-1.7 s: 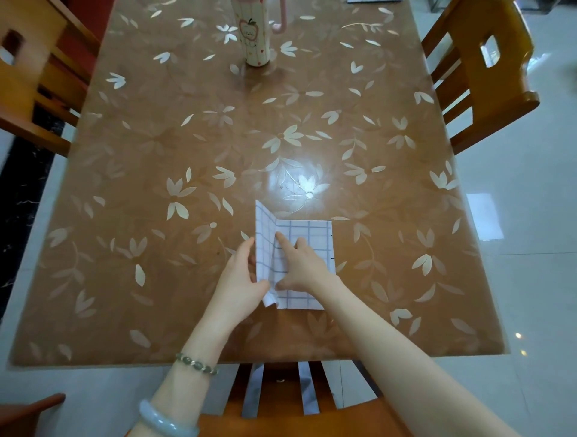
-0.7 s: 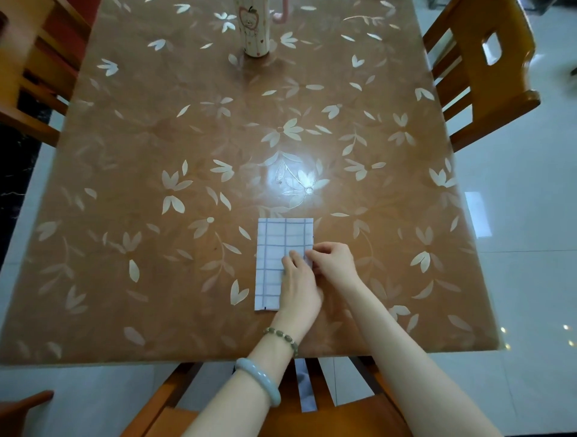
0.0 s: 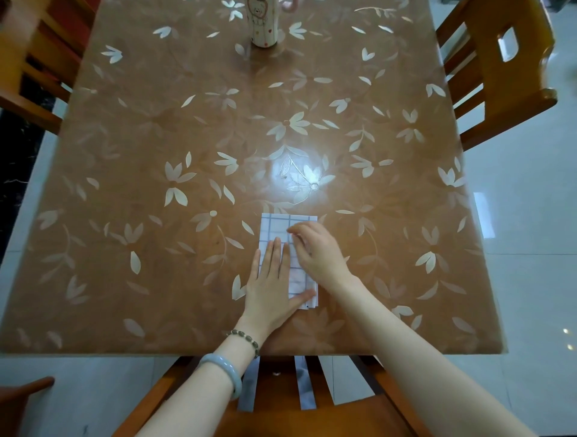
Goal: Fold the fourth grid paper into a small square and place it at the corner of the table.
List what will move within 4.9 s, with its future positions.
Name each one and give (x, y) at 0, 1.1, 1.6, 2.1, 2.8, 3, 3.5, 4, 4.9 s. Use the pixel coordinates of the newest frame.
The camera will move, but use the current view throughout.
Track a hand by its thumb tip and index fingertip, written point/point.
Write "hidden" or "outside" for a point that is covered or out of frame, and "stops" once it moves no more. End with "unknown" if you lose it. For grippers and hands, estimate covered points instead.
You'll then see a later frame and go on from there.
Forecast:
folded white grid paper: (288, 260) (288, 260) (290, 259) (296, 290) (328, 316) (354, 357) outside outside outside
left hand: (315, 287)/(283, 250) (317, 291)/(280, 243) (278, 253)/(260, 241) (290, 283)/(296, 265) (287, 327)/(288, 318) (305, 352)/(304, 350) outside outside outside
right hand: (295, 236)/(290, 232) (314, 249)/(319, 226) (313, 251)/(316, 219) (312, 238)/(304, 236) (382, 304)/(376, 310) (416, 366)/(409, 368) outside outside outside

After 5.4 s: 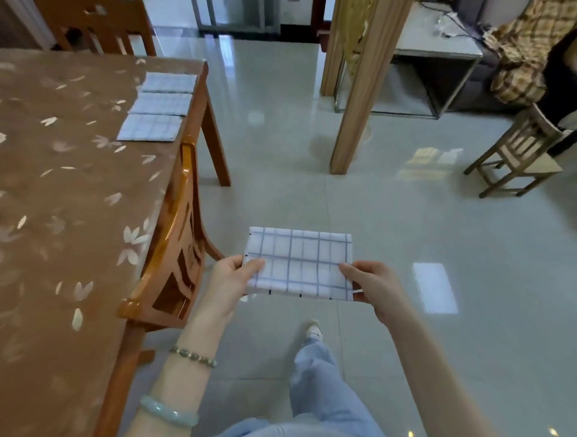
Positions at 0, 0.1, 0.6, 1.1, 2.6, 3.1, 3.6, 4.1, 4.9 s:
folded white grid paper: (298, 262) (307, 231) (293, 129) (248, 66) (175, 61) (179, 69) (175, 62) stops
left hand: (262, 260)/(267, 265) (273, 230)/(278, 234) (268, 126)/(272, 128) (225, 61)/(231, 64) (152, 52)/(151, 54) (157, 62)/(152, 60) (144, 52)/(135, 56) (195, 73)/(184, 84) (203, 74)/(184, 79)
right hand: (340, 266)/(340, 278) (346, 230)/(348, 241) (323, 121)/(327, 126) (271, 51)/(275, 63) (193, 57)/(195, 56) (196, 67)/(199, 67) (192, 52)/(192, 53) (195, 61)/(191, 69) (198, 63)/(191, 70)

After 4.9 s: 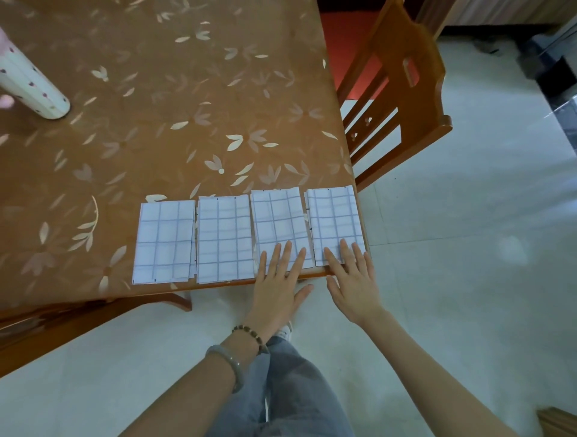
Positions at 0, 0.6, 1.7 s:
left hand: (310, 284)/(297, 251) (248, 291)/(236, 267) (209, 284)/(193, 258)
right hand: (330, 270)/(331, 253) (280, 293)/(281, 272) (244, 281)/(250, 258)

